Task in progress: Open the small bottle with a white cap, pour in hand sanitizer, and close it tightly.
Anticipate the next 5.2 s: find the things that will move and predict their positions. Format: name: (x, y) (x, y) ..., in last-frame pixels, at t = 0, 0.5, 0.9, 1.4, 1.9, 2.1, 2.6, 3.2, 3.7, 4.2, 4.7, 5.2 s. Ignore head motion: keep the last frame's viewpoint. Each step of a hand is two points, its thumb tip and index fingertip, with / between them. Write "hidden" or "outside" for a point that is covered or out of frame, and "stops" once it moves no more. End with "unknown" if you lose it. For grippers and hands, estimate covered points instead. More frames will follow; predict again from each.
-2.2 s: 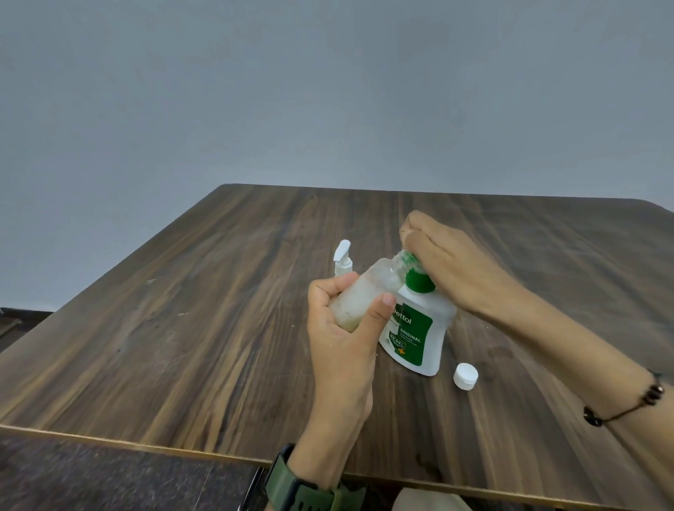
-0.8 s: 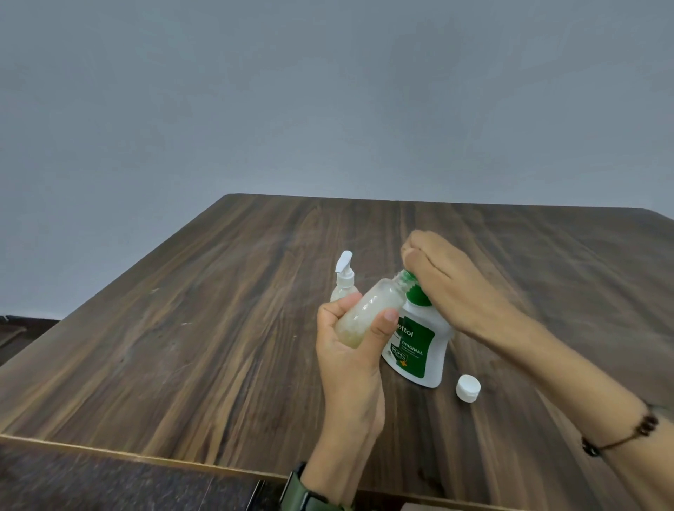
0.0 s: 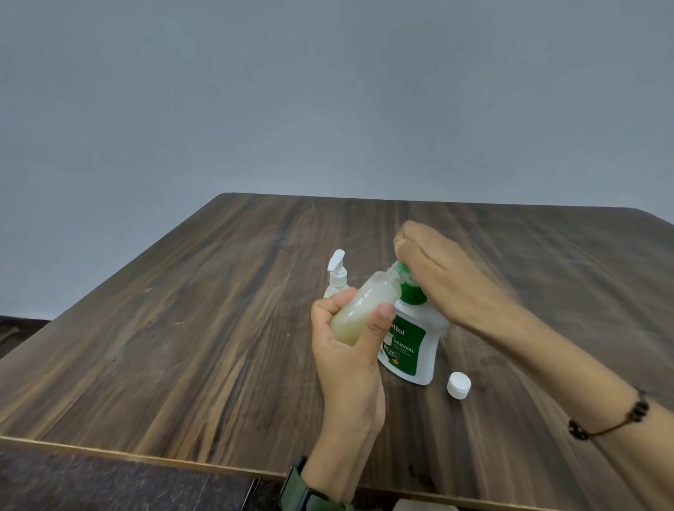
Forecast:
large white Dettol bottle with green pump: (412, 335) (410, 338) (413, 336) (415, 338) (411, 342) (414, 343) (417, 344) (415, 340) (416, 343) (426, 341) stops
small clear bottle for the white cap: (364, 306) (361, 307) (366, 307) (365, 307) (363, 318) (362, 311) (366, 309) (365, 316) (364, 315) (369, 327) (399, 372) (455, 390)
white screw cap: (458, 385) (458, 385) (458, 385) (458, 385) (458, 385) (458, 385) (458, 385) (458, 385) (458, 385) (458, 385) (457, 382) (524, 362)
left hand: (394, 309)/(358, 295) (387, 312)/(356, 297) (394, 308)/(359, 297) (392, 309)/(359, 296) (389, 316)/(355, 305) (383, 314)/(354, 300) (385, 312)/(360, 296) (392, 322)/(359, 301) (388, 322)/(359, 301) (390, 341)/(363, 311) (416, 387)/(399, 369) (492, 424)/(452, 379)
right hand: (395, 242)/(407, 266) (396, 245)/(406, 267) (394, 240)/(404, 266) (392, 238)/(404, 263) (392, 249)/(399, 272) (387, 240)/(398, 264) (394, 239)/(403, 262) (392, 245)/(400, 268) (392, 233)/(396, 259) (388, 266)/(386, 248) (442, 389)/(437, 372) (512, 360)/(495, 348)

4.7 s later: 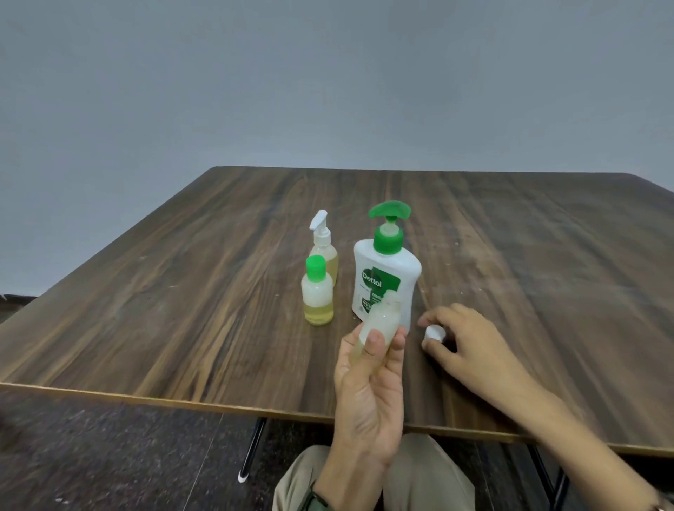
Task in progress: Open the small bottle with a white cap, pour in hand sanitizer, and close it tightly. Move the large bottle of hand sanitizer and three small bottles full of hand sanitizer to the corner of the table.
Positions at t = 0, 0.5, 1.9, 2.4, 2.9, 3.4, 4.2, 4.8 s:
large white Dettol bottle with green pump: (385, 278) (385, 278) (385, 278) (385, 278) (385, 278) (385, 278) (358, 130) (328, 133)
small clear bottle for the white cap: (379, 325) (428, 337) (374, 318) (354, 321) (357, 334) (356, 327) stops
white screw cap: (435, 334) (491, 305) (400, 293) (357, 290) (356, 296) stops
left hand: (389, 331)/(378, 321) (453, 357)/(426, 328) (383, 332)/(373, 302) (358, 335)/(351, 302) (357, 329)/(344, 291) (356, 238)/(370, 227) (341, 122)/(349, 117) (317, 135)/(319, 128)
right hand: (422, 342)/(417, 327) (478, 305)/(461, 293) (379, 298)/(381, 292) (343, 292)/(339, 275) (338, 301)/(339, 277) (397, 287)/(410, 250) (364, 139)/(370, 119) (338, 143)/(337, 131)

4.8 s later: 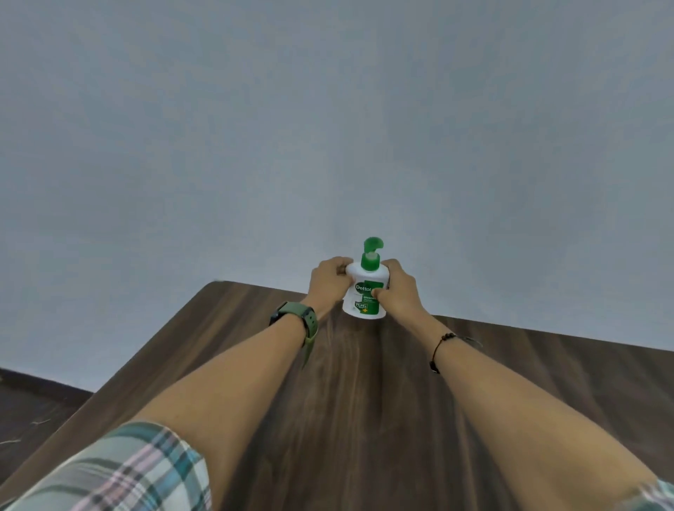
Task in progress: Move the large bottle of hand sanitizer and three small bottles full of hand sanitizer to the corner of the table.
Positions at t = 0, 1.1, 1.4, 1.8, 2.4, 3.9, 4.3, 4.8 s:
small clear bottle with white pump: outside outside outside outside outside (414, 301) stops
left hand: (348, 279)/(352, 264) (329, 440)/(328, 387) outside outside outside/(421, 510) outside/(316, 480) outside outside
right hand: (379, 293)/(379, 270) (391, 418)/(381, 380) outside outside outside (416, 478)/(398, 457) outside outside

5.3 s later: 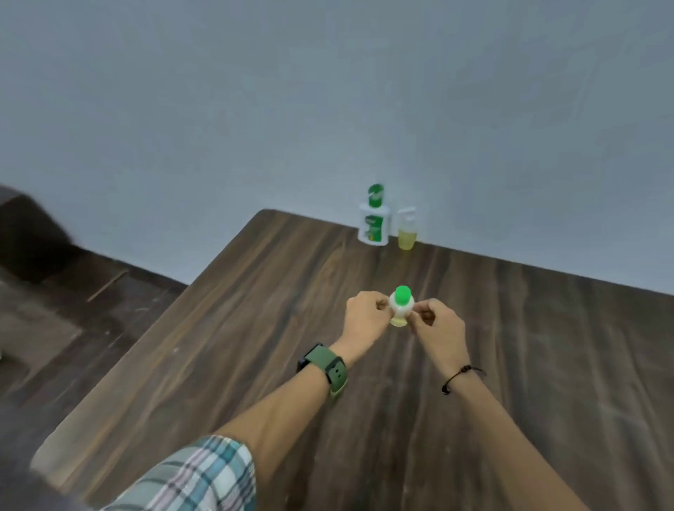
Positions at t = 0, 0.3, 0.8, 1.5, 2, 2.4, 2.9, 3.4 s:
small clear bottle for the white cap: outside outside outside outside outside outside (432, 314) (462, 246)
white screw cap: outside outside outside outside outside outside (436, 299) (468, 233)
small bottle with green cap: (401, 306) (441, 253) (437, 235) stops
left hand: (389, 309)/(392, 309) (432, 255)/(436, 254) (429, 243)/(434, 244) (325, 386)/(321, 369) outside outside/(322, 510) (429, 314)/(439, 313) (452, 252)/(463, 243)
right hand: (409, 313)/(410, 314) (449, 256)/(447, 259) (444, 237)/(442, 239) (377, 394)/(375, 394) outside outside (440, 320)/(435, 318) (469, 247)/(466, 248)

